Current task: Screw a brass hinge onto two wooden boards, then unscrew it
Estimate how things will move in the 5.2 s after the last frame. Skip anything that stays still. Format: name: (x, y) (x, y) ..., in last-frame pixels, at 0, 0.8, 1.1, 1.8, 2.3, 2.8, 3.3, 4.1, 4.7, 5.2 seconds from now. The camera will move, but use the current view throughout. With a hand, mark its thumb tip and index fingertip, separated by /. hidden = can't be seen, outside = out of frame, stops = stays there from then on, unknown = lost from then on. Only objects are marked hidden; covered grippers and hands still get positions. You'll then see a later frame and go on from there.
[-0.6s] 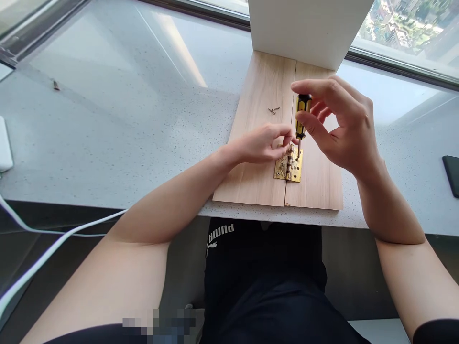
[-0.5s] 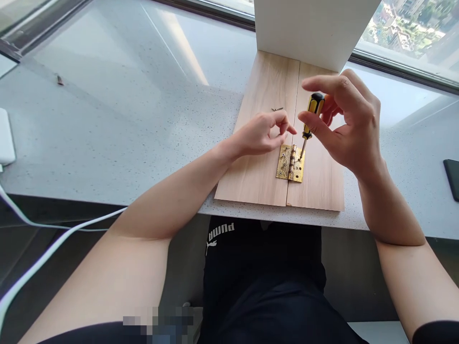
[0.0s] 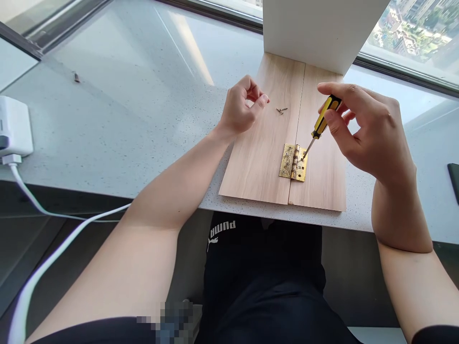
yellow and black screwdriver: (321, 124) (320, 127) (326, 133) (327, 130) (320, 130) (325, 133) (327, 130) (322, 127) (323, 127) (321, 131)
left hand: (271, 94)/(262, 102) (278, 94)/(257, 105) (270, 92)/(257, 100) (271, 93)/(261, 99) (270, 92)/(260, 100) (269, 94)/(253, 102) (269, 91)/(252, 102) stops
right hand: (329, 113)/(308, 95) (322, 117)/(304, 102) (316, 115)/(331, 128) (318, 111)/(323, 124) (321, 121)/(301, 101) (310, 117)/(313, 123) (327, 126)/(316, 116) (312, 117)/(306, 102) (311, 121)/(311, 106) (325, 123)/(298, 110)

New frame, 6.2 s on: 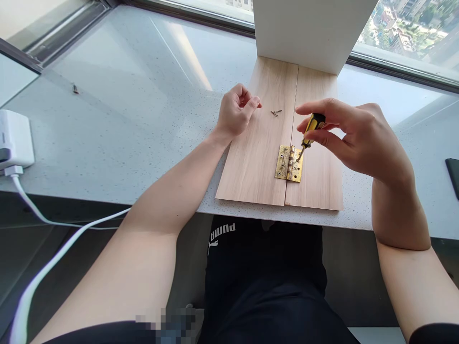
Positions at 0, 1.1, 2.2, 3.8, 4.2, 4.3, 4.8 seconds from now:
yellow and black screwdriver: (310, 134) (308, 131) (326, 134) (325, 136) (322, 144) (324, 146) (330, 146)
right hand: (307, 134)/(293, 120) (292, 130)/(288, 116) (307, 126)/(323, 132) (325, 133)/(313, 130) (305, 141)/(321, 149) (313, 140)/(326, 150) (329, 135)/(326, 137)

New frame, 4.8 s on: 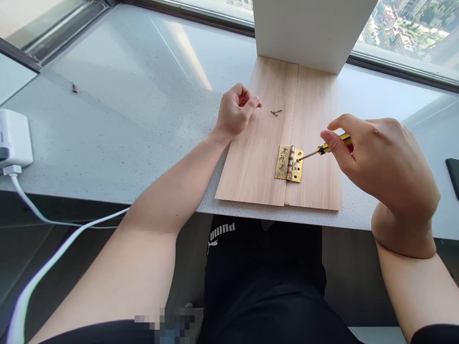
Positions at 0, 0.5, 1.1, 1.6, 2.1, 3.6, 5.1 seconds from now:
yellow and black screwdriver: (329, 146) (323, 142) (324, 142) (326, 140) (326, 137) (332, 140) (330, 142)
right hand: (328, 134)/(325, 137) (320, 135)/(319, 137) (320, 137)/(312, 133) (315, 134)/(331, 143) (320, 130)/(322, 134) (334, 139)/(329, 134) (324, 134)/(330, 141)

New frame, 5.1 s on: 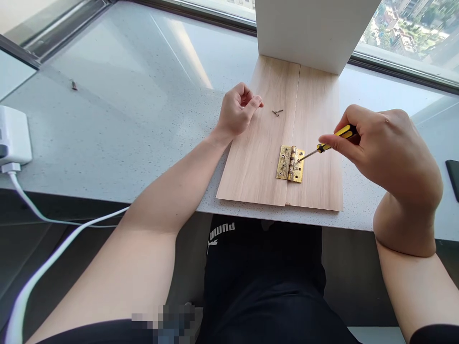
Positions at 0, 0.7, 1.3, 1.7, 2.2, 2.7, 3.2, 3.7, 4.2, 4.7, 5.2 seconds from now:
right hand: (326, 134)/(332, 142) (325, 134)/(345, 147) (321, 135)/(343, 149) (335, 138)/(323, 139) (329, 136)/(331, 139) (328, 134)/(344, 147) (327, 140)/(347, 149) (335, 143)/(330, 144) (329, 140)/(324, 136) (318, 136)/(338, 149) (333, 128)/(317, 123)

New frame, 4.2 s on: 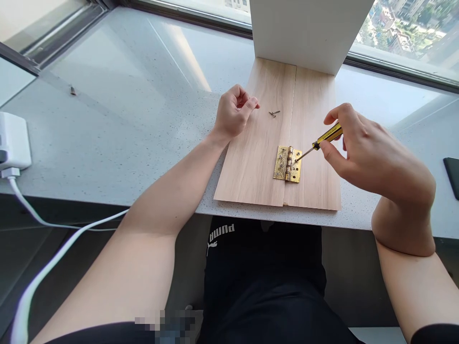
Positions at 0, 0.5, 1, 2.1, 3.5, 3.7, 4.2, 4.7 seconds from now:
left hand: (263, 95)/(243, 105) (262, 99)/(245, 105) (262, 98)/(246, 106) (263, 96)/(243, 105) (259, 95)/(250, 108) (260, 98)/(249, 109) (267, 125)/(276, 116) (269, 125)/(274, 128)
right hand: (326, 140)/(321, 136) (315, 136)/(335, 149) (328, 128)/(313, 123) (323, 132)/(321, 138) (323, 143)/(338, 152) (322, 136)/(342, 152) (324, 146)/(328, 147) (313, 140)/(331, 149)

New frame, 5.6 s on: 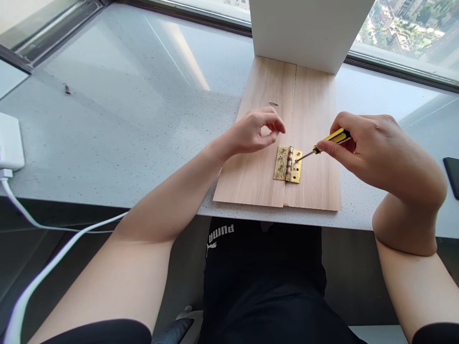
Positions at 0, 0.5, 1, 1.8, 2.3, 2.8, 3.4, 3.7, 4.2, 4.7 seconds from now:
yellow and black screwdriver: (326, 143) (347, 137) (351, 137) (351, 137) (342, 146) (335, 147) (321, 149) (318, 150) (319, 143) (324, 144)
small metal screw: (278, 133) (295, 161) (297, 167) (299, 170) (299, 167) (298, 168) (298, 168) (298, 168) (296, 170) (295, 171)
left hand: (277, 135)/(283, 136) (294, 161)/(298, 164) (299, 167)/(300, 172) (299, 172)/(303, 176) (298, 168)/(301, 170) (299, 169)/(301, 172) (300, 169)/(300, 173) (299, 167)/(301, 172) (288, 143)/(290, 144) (281, 136)/(283, 139)
right hand: (322, 141)/(325, 149) (342, 134)/(368, 142) (350, 132)/(373, 144) (356, 136)/(360, 140) (345, 147)/(350, 150) (335, 149)/(339, 156) (340, 146)/(299, 137) (332, 146)/(302, 148) (320, 139)/(305, 142) (318, 138)/(322, 149)

